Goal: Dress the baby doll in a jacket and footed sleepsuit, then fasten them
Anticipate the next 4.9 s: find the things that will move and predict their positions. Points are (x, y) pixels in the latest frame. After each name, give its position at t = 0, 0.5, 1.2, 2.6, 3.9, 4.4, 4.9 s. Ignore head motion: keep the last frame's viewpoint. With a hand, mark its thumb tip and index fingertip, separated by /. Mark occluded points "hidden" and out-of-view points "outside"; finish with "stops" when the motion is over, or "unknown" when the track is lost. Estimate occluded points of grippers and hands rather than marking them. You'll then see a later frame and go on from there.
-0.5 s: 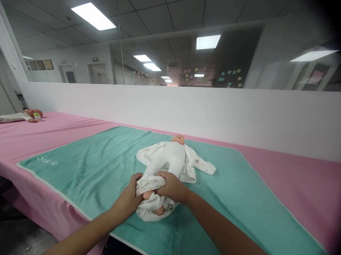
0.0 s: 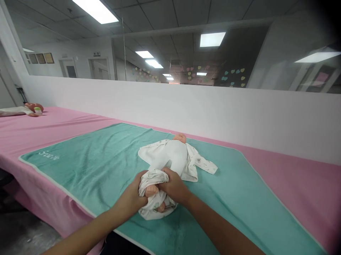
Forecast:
white patterned baby pants: (156, 193) (158, 187) (162, 186) (166, 187) (166, 179) (167, 184) (166, 183)
left hand: (147, 194)/(149, 172) (154, 189)/(154, 169) (164, 156)/(168, 156) (166, 169)/(168, 160) (157, 156)/(162, 154) (161, 161)/(159, 163) (161, 156)/(163, 158)
right hand: (156, 183)/(158, 180) (161, 176)/(162, 173) (175, 181)/(174, 183) (173, 163)/(182, 150) (186, 164)/(180, 155) (183, 159)/(187, 155) (182, 161)/(185, 154)

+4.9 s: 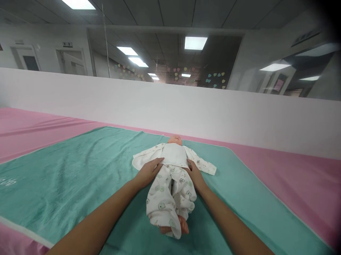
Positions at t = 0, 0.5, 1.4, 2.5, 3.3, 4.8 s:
white patterned baby pants: (170, 195) (173, 188) (176, 193) (170, 194) (171, 193) (175, 186)
left hand: (162, 165)/(164, 167) (171, 156)/(168, 159) (165, 176)/(169, 175) (161, 163)/(162, 154) (167, 162)/(163, 163) (162, 149)/(161, 151)
right hand: (184, 166)/(185, 158) (191, 162)/(188, 162) (188, 170)/(186, 159) (189, 168)/(187, 157) (189, 161)/(185, 160) (188, 155)/(186, 154)

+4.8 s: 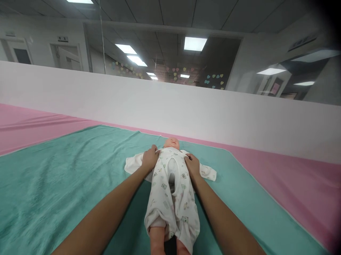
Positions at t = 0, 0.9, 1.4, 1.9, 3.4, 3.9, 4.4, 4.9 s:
baby doll: (171, 154) (171, 155) (173, 155) (175, 155) (174, 152) (173, 154) (173, 157) (179, 162)
white patterned baby pants: (172, 191) (172, 193) (175, 196) (173, 193) (170, 190) (170, 197) (171, 191) (174, 199)
left hand: (159, 151)/(158, 153) (155, 166)/(159, 162) (159, 174)/(164, 167) (165, 170)/(169, 163) (162, 161)/(165, 160) unknown
right hand: (187, 158)/(184, 156) (187, 168)/(185, 169) (187, 170)/(185, 169) (186, 177)/(181, 169) (182, 168)/(179, 162) (181, 168)/(179, 163) (192, 173)/(190, 168) (179, 193)/(182, 194)

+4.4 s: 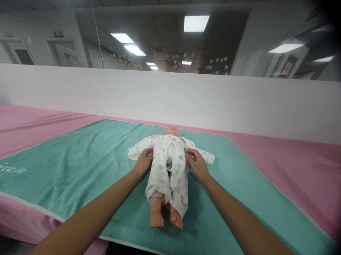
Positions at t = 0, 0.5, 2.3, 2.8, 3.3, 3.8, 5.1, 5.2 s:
white patterned baby pants: (168, 170) (169, 174) (168, 174) (165, 168) (164, 165) (169, 169) (166, 176) (166, 176)
left hand: (156, 156)/(157, 152) (166, 210)/(164, 183) (148, 194)/(148, 174) (144, 192)/(143, 195) (144, 191)/(149, 186) (149, 206)/(151, 197) (172, 216)/(176, 213) (168, 210)/(175, 201)
right hand: (187, 155)/(185, 151) (174, 170)/(177, 171) (173, 165)/(171, 161) (155, 206)/(167, 203) (165, 183)/(164, 184) (162, 211)/(163, 210) (183, 160)/(186, 168) (179, 163)/(181, 170)

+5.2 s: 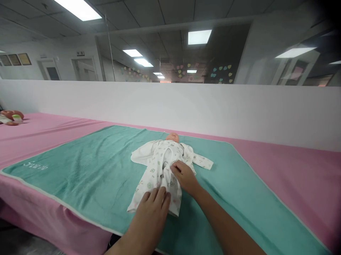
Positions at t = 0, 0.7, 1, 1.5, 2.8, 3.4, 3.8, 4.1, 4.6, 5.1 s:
white patterned baby pants: (161, 176) (161, 178) (162, 181) (164, 181) (162, 177) (159, 181) (158, 184) (161, 176) (158, 171) (156, 184)
left hand: (161, 207)/(169, 200) (168, 211)/(159, 220) (166, 145)/(168, 144) (163, 142)/(165, 142) (159, 231)/(158, 216) (157, 254)/outside (142, 222)/(146, 217) (135, 208)/(138, 197) (137, 197)/(140, 198) (108, 237)/(117, 235)
right hand: (174, 166)/(176, 172) (179, 160)/(177, 154) (179, 148)/(178, 149) (180, 143)/(181, 145) (174, 228)/(175, 225) (171, 251)/(169, 254) (183, 253)/outside (154, 211)/(151, 212) (149, 204)/(147, 206) (142, 250)/(137, 246)

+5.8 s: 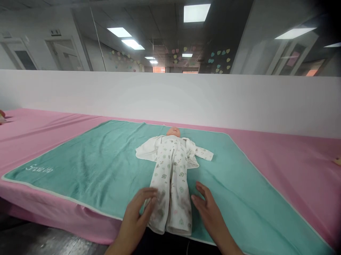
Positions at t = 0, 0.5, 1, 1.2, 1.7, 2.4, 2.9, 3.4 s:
white patterned baby pants: (172, 181) (172, 179) (170, 175) (170, 173) (171, 176) (171, 180) (172, 178) (176, 174)
left hand: (153, 200)/(158, 197) (164, 188)/(164, 173) (167, 143)/(166, 139) (164, 143)/(165, 141) (162, 140)/(163, 147) (162, 150)/(163, 158) (168, 156)/(172, 159) (168, 157)/(171, 158)
right hand: (195, 196)/(197, 183) (178, 189)/(184, 172) (183, 144)/(184, 141) (182, 143)/(182, 144) (186, 143)/(187, 148) (190, 157)/(189, 161) (184, 168)/(180, 165) (190, 164)/(186, 165)

